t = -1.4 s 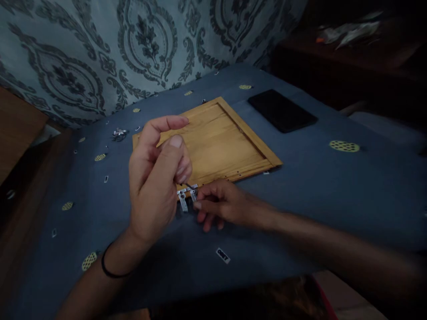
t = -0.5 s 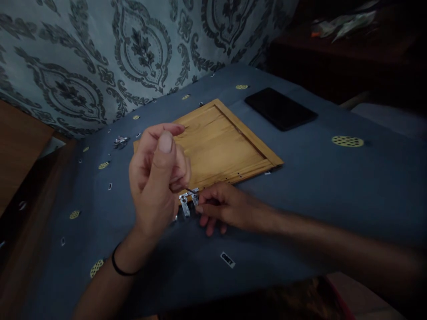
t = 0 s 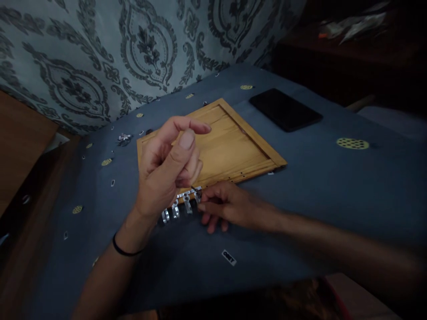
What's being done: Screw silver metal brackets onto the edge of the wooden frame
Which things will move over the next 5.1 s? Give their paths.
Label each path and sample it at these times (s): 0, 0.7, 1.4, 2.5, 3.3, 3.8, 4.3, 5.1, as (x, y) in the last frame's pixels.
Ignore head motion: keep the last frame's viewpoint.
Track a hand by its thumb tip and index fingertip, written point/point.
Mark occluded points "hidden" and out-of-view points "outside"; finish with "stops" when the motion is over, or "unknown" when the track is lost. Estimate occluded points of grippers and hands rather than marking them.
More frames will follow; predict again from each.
yellow and black screwdriver: (191, 187) (179, 182) (190, 187) hidden hidden (191, 189) (193, 186) (192, 184)
left hand: (208, 127)/(211, 136) (177, 115)/(184, 137) (183, 126)/(199, 140) (215, 132)/(223, 157) (195, 128)/(224, 152) (193, 120)/(209, 144) (186, 118)/(202, 145) (193, 122)/(204, 140)

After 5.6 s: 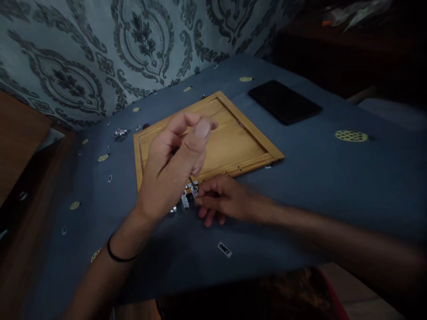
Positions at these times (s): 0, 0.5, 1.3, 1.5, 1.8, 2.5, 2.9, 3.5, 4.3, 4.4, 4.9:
yellow and black screwdriver: (190, 180) (183, 179) (170, 177) (179, 181) (178, 180) (189, 185) hidden hidden (189, 183) (190, 183) (187, 178)
left hand: (223, 114)/(223, 134) (230, 119)/(238, 161) (136, 73)/(170, 126) (157, 98)/(185, 136) (166, 105)/(191, 138) (193, 122)/(207, 139) (213, 132)/(223, 136) (228, 132)/(222, 150) (186, 110)/(197, 142) (191, 111)/(199, 143) (198, 118)/(212, 133)

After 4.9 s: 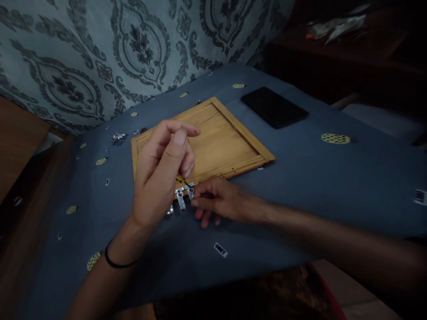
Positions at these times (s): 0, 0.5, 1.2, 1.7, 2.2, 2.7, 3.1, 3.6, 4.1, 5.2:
yellow and black screwdriver: (181, 179) hidden hidden hidden (155, 167) (178, 178) (180, 180) (188, 183) hidden (179, 171)
left hand: (190, 123)/(203, 137) (197, 124)/(208, 146) (195, 119)/(210, 148) (197, 121)/(214, 161) (136, 81)/(175, 134) (167, 103)/(188, 142) (167, 104)/(189, 144) (189, 121)/(209, 152) (177, 120)/(207, 146) (191, 171)/(194, 168)

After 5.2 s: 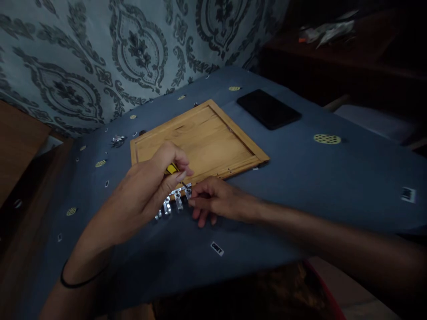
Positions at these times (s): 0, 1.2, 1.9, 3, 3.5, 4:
yellow and black screwdriver: (174, 172) (159, 174) (162, 179) (169, 169) (178, 181) (154, 179)
left hand: (186, 172)/(189, 169) (171, 172)/(177, 160) (172, 182)/(184, 162) (181, 143)/(189, 145) (163, 140)/(174, 144) (143, 145)/(158, 153)

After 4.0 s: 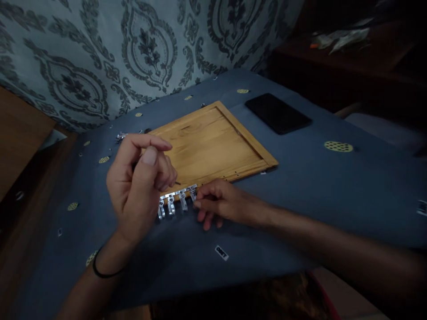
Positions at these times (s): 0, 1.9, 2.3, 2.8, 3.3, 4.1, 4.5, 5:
yellow and black screwdriver: (168, 178) hidden (157, 177) (164, 177) (184, 182) (146, 190) (192, 185) (192, 184)
right hand: (191, 203)/(200, 210) (183, 211)/(199, 211) (183, 210)/(200, 211) (184, 207)/(199, 211) (190, 204)/(198, 211) stops

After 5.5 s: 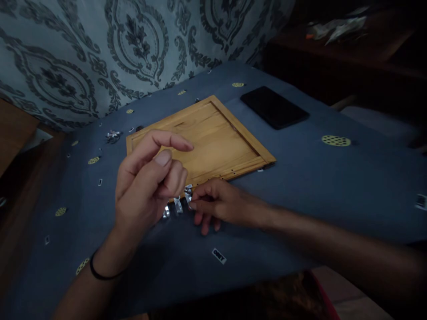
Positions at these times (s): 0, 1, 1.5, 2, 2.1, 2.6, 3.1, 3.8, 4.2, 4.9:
yellow and black screwdriver: (185, 191) (181, 188) (175, 187) (176, 187) (176, 187) (176, 188) (178, 189) (185, 189) (172, 187) (180, 188)
left hand: (180, 149)/(200, 154) (166, 149)/(186, 153) (155, 141)/(173, 148) (150, 139)/(171, 147) (150, 140)/(170, 147) (152, 142)/(173, 150) (158, 145)/(180, 150) (175, 159)/(183, 140) (171, 143)/(174, 137) (179, 145)/(199, 164)

